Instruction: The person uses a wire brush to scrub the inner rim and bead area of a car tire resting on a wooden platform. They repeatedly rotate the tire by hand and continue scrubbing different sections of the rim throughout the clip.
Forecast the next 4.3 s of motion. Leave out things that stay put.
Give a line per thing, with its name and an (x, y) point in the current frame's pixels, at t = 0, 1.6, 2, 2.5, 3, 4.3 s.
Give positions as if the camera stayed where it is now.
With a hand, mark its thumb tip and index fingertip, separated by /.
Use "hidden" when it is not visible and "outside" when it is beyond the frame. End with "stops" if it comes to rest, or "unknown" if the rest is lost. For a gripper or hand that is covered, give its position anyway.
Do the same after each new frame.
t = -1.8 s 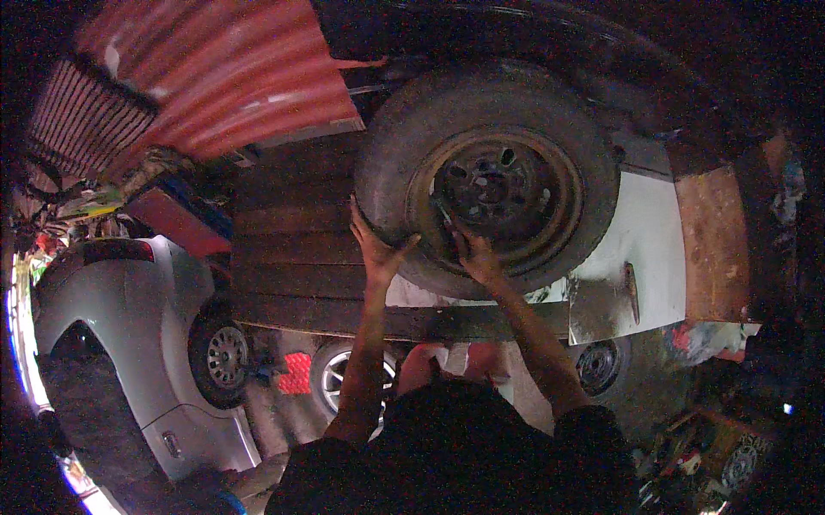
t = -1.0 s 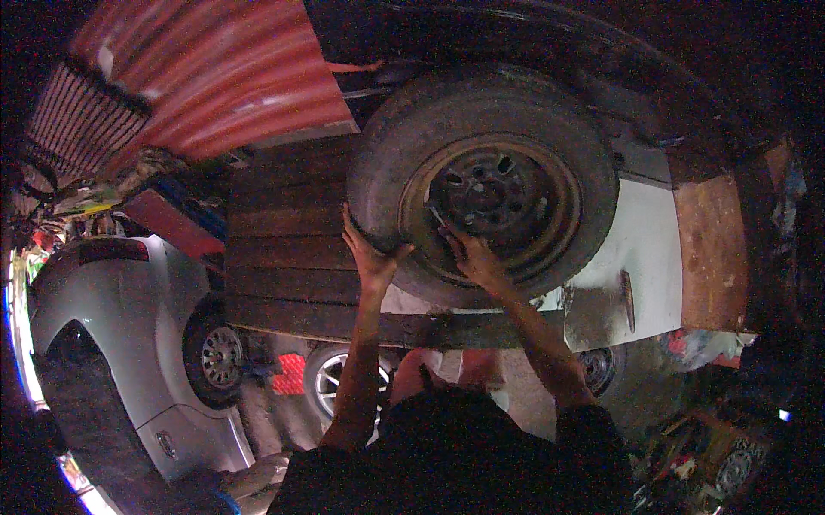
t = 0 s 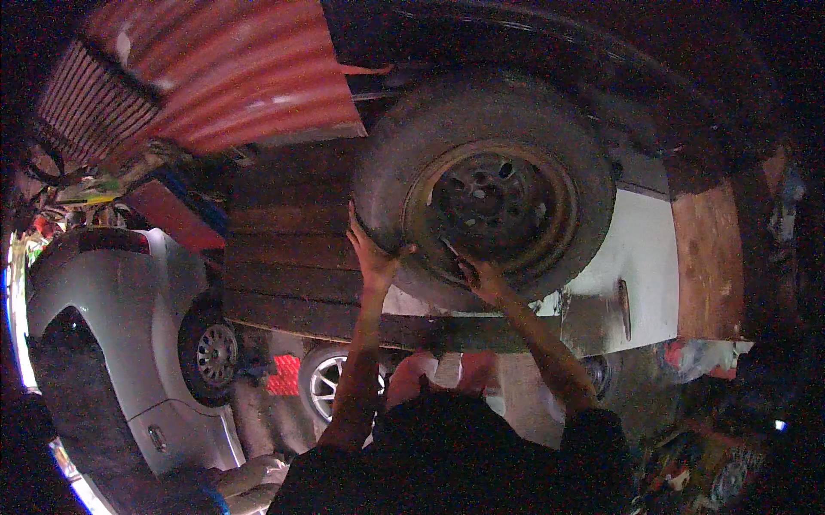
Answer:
small wire brush: (458, 256) (447, 243) (447, 258) (448, 256) (456, 215) (445, 231)
right hand: (460, 258)/(453, 243) (456, 265)/(456, 250) (454, 276)/(461, 258) (450, 262)/(453, 239) (457, 245)/(448, 239) (446, 246)/(447, 233)

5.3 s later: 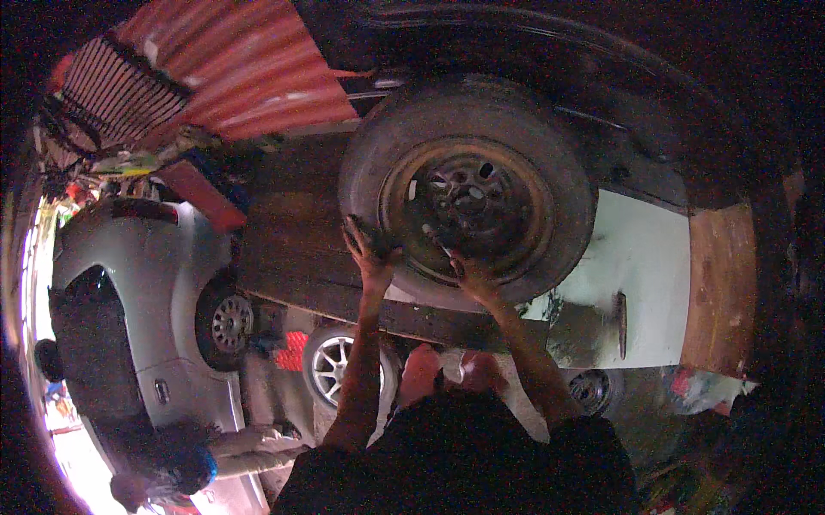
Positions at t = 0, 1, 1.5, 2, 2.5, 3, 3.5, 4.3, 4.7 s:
small wire brush: (443, 248) (439, 250) (438, 222) (437, 235) (465, 247) (475, 253) (465, 251) (484, 191) (449, 219)
left hand: (402, 248)/(350, 217) (396, 243)/(337, 191) (398, 240)/(341, 189) (396, 241)/(337, 192) (399, 238)/(340, 191) stops
right hand: (449, 261)/(445, 245) (439, 263)/(442, 244) (436, 245)/(437, 224) (433, 246)/(439, 230) (465, 273)/(468, 250) (472, 277)/(473, 257) (465, 269)/(466, 254) (461, 207)/(478, 192) (441, 237)/(447, 213)

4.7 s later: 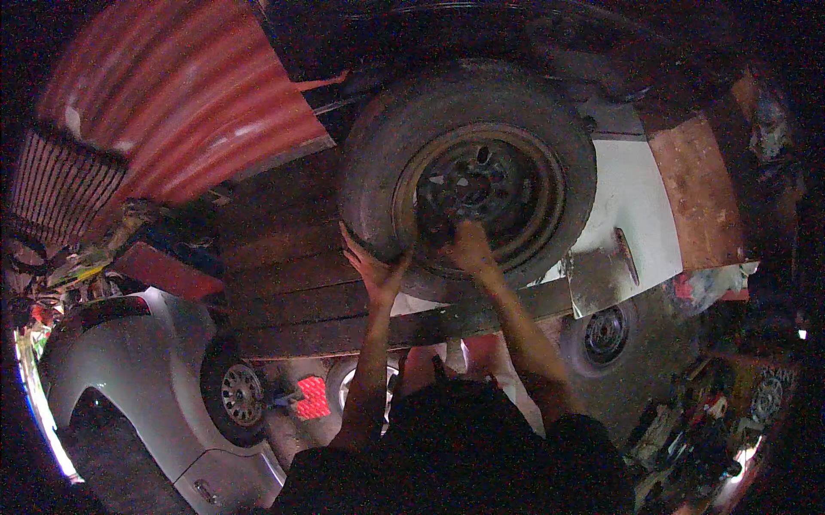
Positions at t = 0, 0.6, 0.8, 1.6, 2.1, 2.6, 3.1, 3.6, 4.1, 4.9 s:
small wire brush: (446, 216) (448, 228) (464, 176) (474, 177) (482, 172) (475, 186) (489, 187) (472, 204) (514, 188) (506, 193)
left hand: (412, 253)/(339, 225) (416, 254)/(341, 225) (418, 253)/(343, 223) (409, 239)/(338, 204) (411, 231)/(342, 195) (418, 232)/(345, 199) (420, 231)/(344, 201) (421, 228)/(354, 205) (458, 233)/(420, 207) (440, 204)/(412, 199)
right hand: (443, 236)/(443, 211) (456, 248)/(456, 227) (456, 212)/(462, 192) (460, 217)/(459, 183) (470, 217)/(469, 190) (466, 218)/(465, 184) (489, 212)/(492, 186) (468, 223)/(474, 208) (506, 210)/(519, 189) (489, 213)/(512, 194)

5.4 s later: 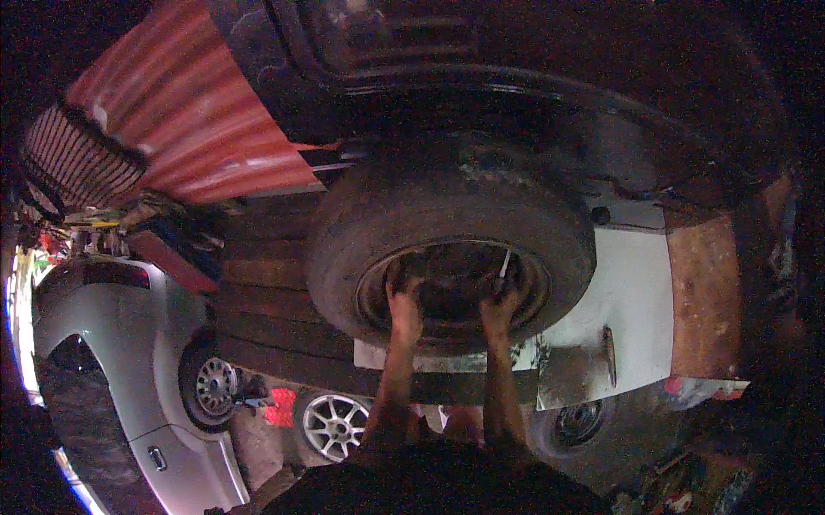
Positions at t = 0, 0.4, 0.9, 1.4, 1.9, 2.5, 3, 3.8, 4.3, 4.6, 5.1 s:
car tire on rusty steel rim: (451, 247) (456, 229) (452, 241) (447, 240) (445, 237) (451, 240) (448, 236) stops
small wire brush: (503, 272) (503, 252) (476, 229) (464, 229) (457, 225) (439, 247) (437, 259) (442, 250) (447, 234) (454, 236) (451, 244)
left hand: (408, 276)/(401, 264) (418, 265)/(402, 244) (370, 284)/(329, 250) (376, 268)/(314, 235) (373, 269)/(312, 232) (381, 275)/(317, 226) (376, 279)/(315, 230) stops
right hand: (507, 265)/(509, 256) (482, 272)/(502, 248) (459, 249)/(469, 234) (447, 261)/(454, 232) (449, 256)/(454, 225) (449, 265)/(451, 236) (435, 281)/(441, 253) (448, 274)/(445, 247) (460, 265)/(452, 241) (468, 263)/(460, 241) (465, 277)/(455, 252)

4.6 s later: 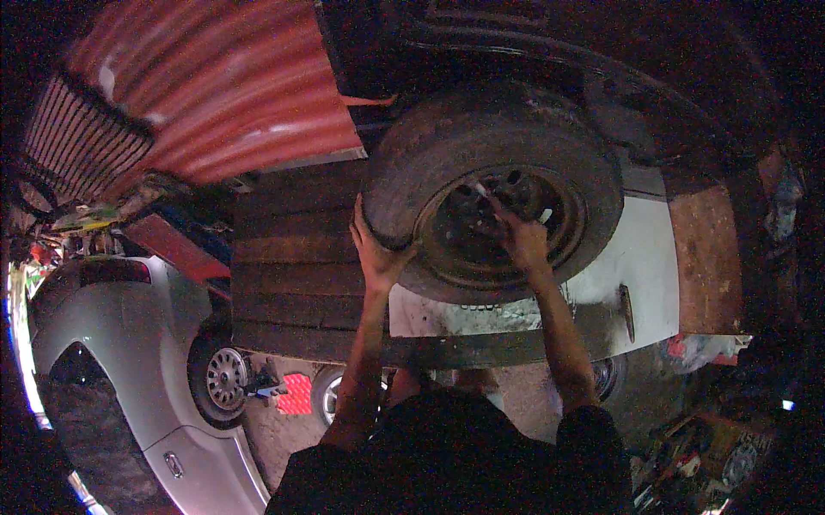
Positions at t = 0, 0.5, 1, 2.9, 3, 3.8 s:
small wire brush: (490, 200) (483, 209) (480, 205) (477, 246) (477, 245) (484, 251)
left hand: (422, 243)/(359, 196) (420, 245)/(358, 198) (422, 242)/(359, 197) (440, 261)/(372, 258) (440, 260)/(371, 258) (433, 259)/(364, 257)
right hand: (503, 226)/(496, 204) (497, 241)/(489, 216) (490, 249)/(486, 213) (485, 252)/(475, 237) (484, 252)/(475, 237) (488, 261)/(481, 249)

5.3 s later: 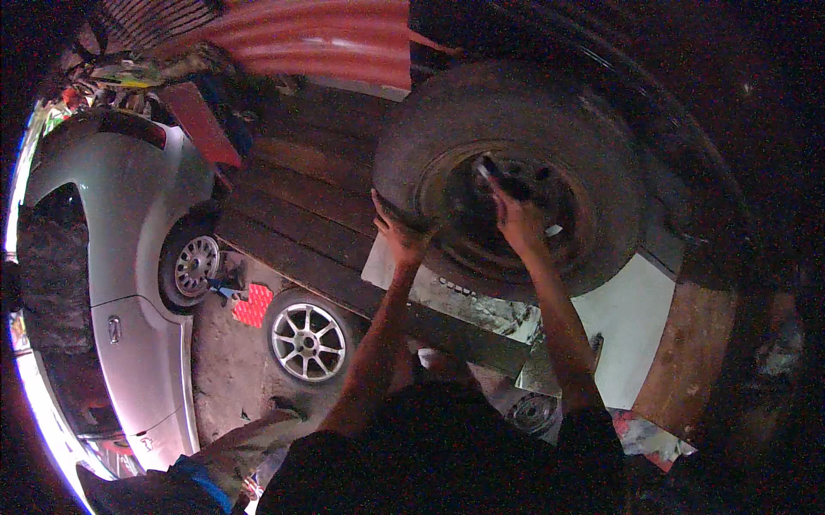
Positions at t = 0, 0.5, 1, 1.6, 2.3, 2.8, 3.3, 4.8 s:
small wire brush: (491, 180) (499, 193) (496, 188) (485, 208) (490, 223) (502, 204) (501, 213) (523, 216)
left hand: (440, 226)/(374, 192) (437, 224)/(372, 190) (436, 217)/(376, 164) (438, 206)/(389, 139) (435, 208)/(386, 141) stops
right hand: (499, 206)/(492, 183) (503, 205)/(496, 181) (498, 216)/(493, 192) (480, 239)/(486, 214) (484, 241)/(488, 225) (494, 240)/(499, 224) (487, 244)/(498, 233) (505, 236)/(531, 211)

